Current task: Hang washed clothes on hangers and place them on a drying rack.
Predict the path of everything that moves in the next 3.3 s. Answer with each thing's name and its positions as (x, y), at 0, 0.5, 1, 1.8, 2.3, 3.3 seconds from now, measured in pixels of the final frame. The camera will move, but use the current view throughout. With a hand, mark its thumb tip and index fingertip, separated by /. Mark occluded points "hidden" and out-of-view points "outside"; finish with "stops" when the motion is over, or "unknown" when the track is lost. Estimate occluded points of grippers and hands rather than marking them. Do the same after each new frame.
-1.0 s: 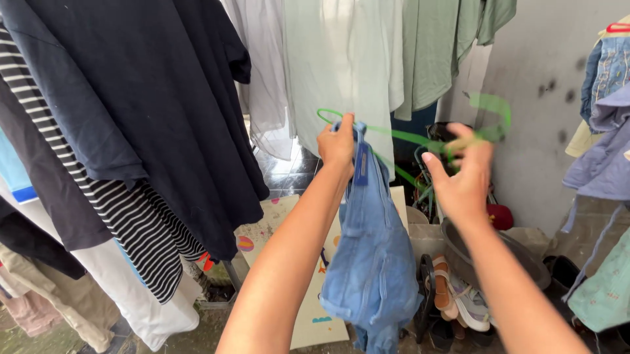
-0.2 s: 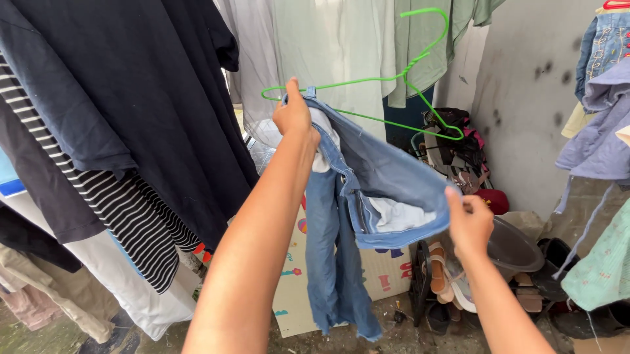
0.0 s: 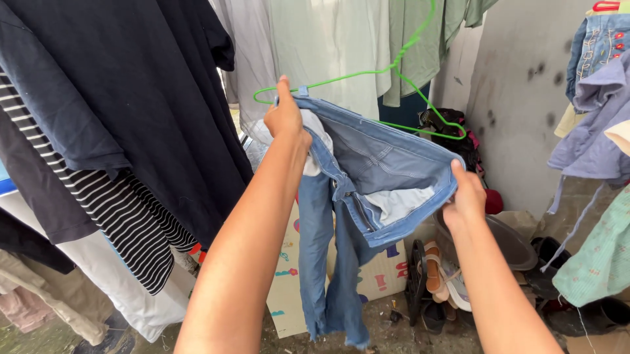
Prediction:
green wire hanger: (386, 87) (358, 86) (357, 88) (373, 126) (364, 133) (377, 139)
light blue jeans: (362, 197) (370, 210) (382, 222) (375, 240) (374, 250) (393, 245)
left hand: (284, 79)/(274, 108) (259, 85)/(267, 109) (268, 100)/(263, 125) (284, 124)/(290, 142) (278, 131)/(286, 158) (382, 67)/(360, 73)
right hand: (455, 163)/(455, 174) (471, 161)/(475, 160) (491, 157)/(477, 158) (457, 171)/(452, 171) (424, 156)/(428, 174) (392, 125)/(388, 135)

